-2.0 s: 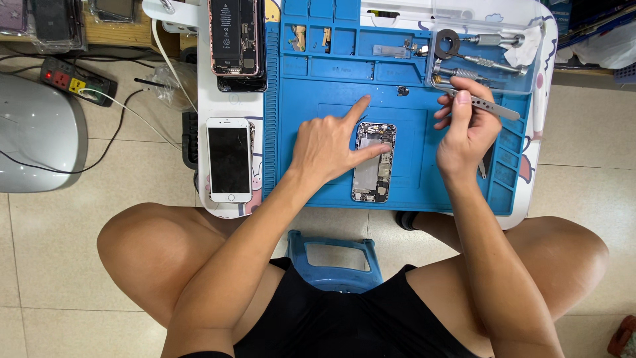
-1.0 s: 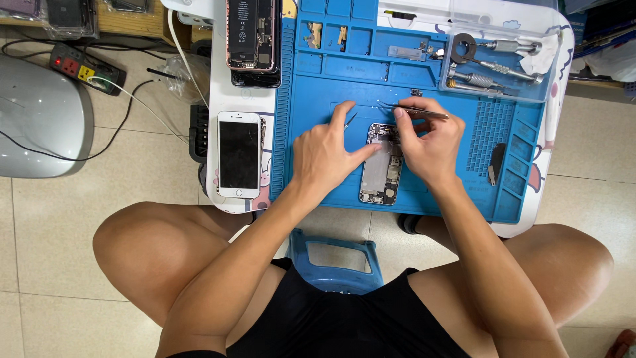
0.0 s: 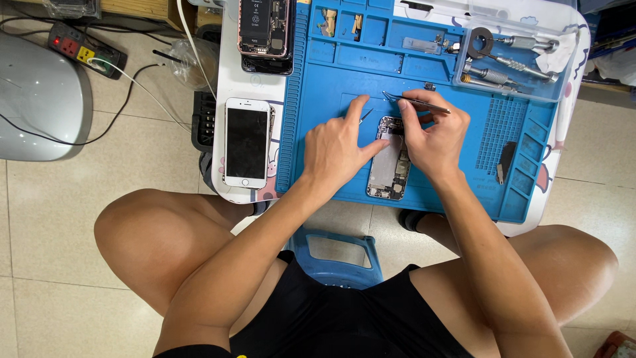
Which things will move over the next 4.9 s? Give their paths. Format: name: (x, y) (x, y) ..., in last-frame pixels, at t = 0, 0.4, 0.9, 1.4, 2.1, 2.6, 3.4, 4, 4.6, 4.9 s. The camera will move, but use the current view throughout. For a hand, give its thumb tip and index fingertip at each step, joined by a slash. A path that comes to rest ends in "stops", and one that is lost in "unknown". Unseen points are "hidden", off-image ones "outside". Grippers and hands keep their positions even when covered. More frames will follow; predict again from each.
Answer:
curved metal tweezers: (417, 102) (418, 103) (417, 102) (418, 102) (470, 121) (457, 143) (459, 130) (461, 120) (461, 120) hidden
light blue precision screwdriver: (365, 117) (365, 118) (364, 118) (365, 118) (359, 113) (356, 147) (443, 118) (423, 117) stops
left hand: (383, 145)/(364, 99) (382, 145)/(363, 99) (382, 146)/(364, 100) (383, 146)/(364, 99) (379, 124)/(366, 94) (354, 102)/(387, 98) (413, 182)/(411, 157) stops
right hand: (404, 99)/(404, 94) (404, 99)/(404, 94) (404, 99)/(404, 94) (404, 99)/(404, 95) (459, 107)/(456, 102) (473, 144)/(458, 134) (438, 113)/(434, 114) (411, 114)/(412, 113) (408, 114)/(409, 114) (407, 109)/(411, 107)

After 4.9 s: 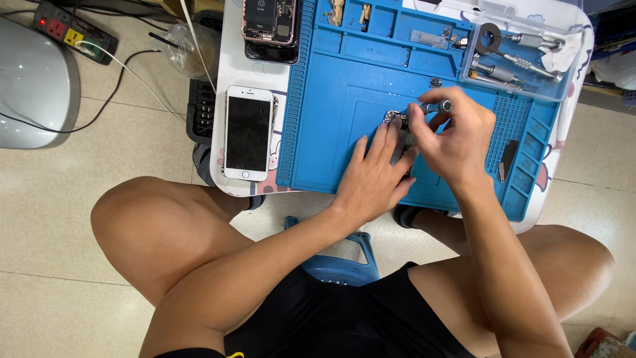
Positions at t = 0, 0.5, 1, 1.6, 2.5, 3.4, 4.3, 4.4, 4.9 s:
light blue precision screwdriver: (429, 108) (416, 109) (421, 111) stops
right hand: (415, 102)/(420, 100) (418, 99)/(417, 85) (411, 107)/(408, 92) (416, 111)/(415, 100) (412, 117)/(411, 103) (417, 109)/(435, 107) (418, 114)/(412, 102) (411, 116)/(413, 99) (413, 110)/(419, 98)

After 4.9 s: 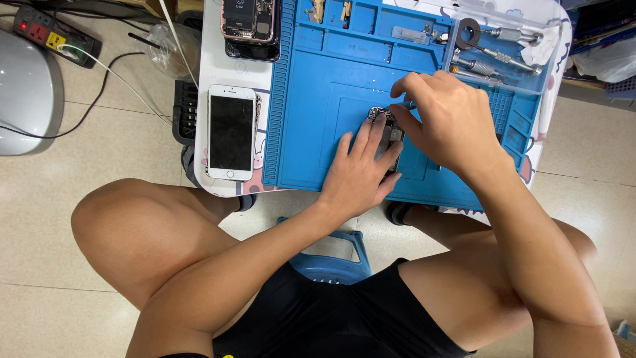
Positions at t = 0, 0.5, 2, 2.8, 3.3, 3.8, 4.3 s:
light blue precision screwdriver: (406, 104) (410, 106) (434, 111) hidden hidden (438, 110) (489, 118)
right hand: (396, 104)/(402, 93) (403, 111)/(402, 98) (429, 115)/(427, 109) (427, 117)/(419, 107) (431, 119)/(419, 108) (437, 116)/(427, 101) (487, 94)/(497, 93)

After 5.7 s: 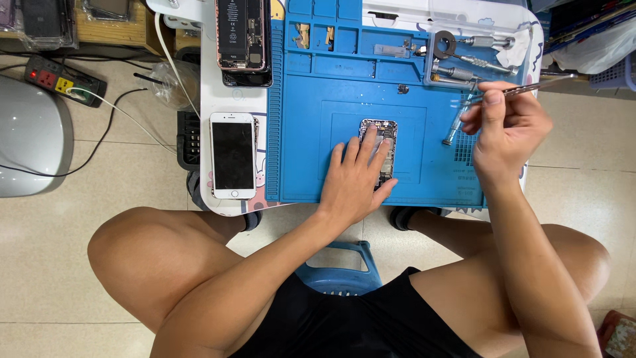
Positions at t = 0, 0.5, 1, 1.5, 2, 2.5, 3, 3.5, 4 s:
curved metal tweezers: (519, 91) (437, 125) (432, 124) (427, 115) (401, 108) (394, 107) (396, 107) (432, 120) (427, 119)
right hand: (494, 88)/(480, 87) (424, 112)/(420, 116) (418, 111)/(414, 118) (409, 104)/(407, 107) (387, 99)/(383, 102) (382, 99)/(379, 100) (381, 99)/(380, 100) (419, 105)/(416, 99) (419, 147)/(419, 128)

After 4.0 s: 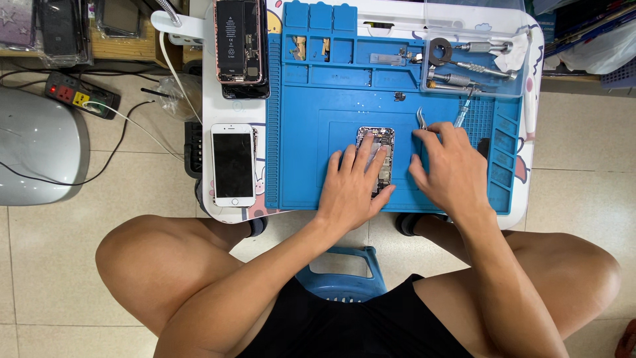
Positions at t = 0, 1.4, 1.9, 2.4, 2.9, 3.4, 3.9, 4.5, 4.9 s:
light blue precision screwdriver: (462, 113) (400, 112) (387, 116) (377, 120) (401, 108) (404, 111) (391, 120) (384, 123) (374, 122)
left hand: (395, 187)/(384, 150) (394, 186)/(383, 149) (394, 185)/(383, 147) (394, 187)/(384, 146) (379, 160)/(371, 126) (367, 159)/(371, 127) stops
right hand: (416, 153)/(416, 135) (401, 112)/(394, 112) (387, 116)/(387, 113) (380, 119)/(381, 119) (406, 107)/(399, 109) (402, 110)/(397, 112) (385, 120)/(385, 118) (380, 123)/(380, 122) (373, 121)/(378, 103)

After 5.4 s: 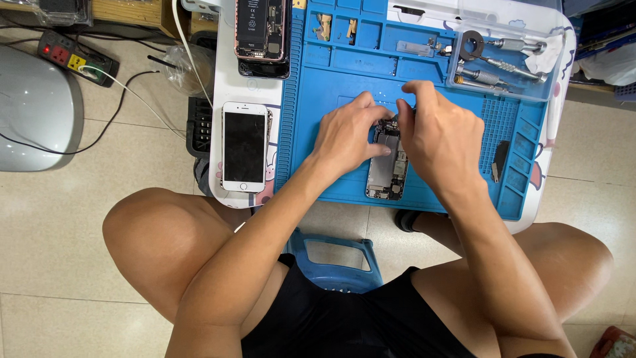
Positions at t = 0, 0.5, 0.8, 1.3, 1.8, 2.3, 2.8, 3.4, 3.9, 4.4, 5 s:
left hand: (383, 152)/(388, 120) (384, 153)/(388, 118) (384, 153)/(386, 119) (384, 154)/(373, 126) (391, 175)/(392, 150) stops
right hand: (406, 98)/(408, 91) (406, 107)/(402, 87) (403, 104)/(401, 87) (390, 113)/(398, 106) (409, 112)/(409, 103) (410, 112)/(408, 99) (407, 121)/(403, 97) (410, 126)/(406, 110) (413, 124)/(407, 109) stops

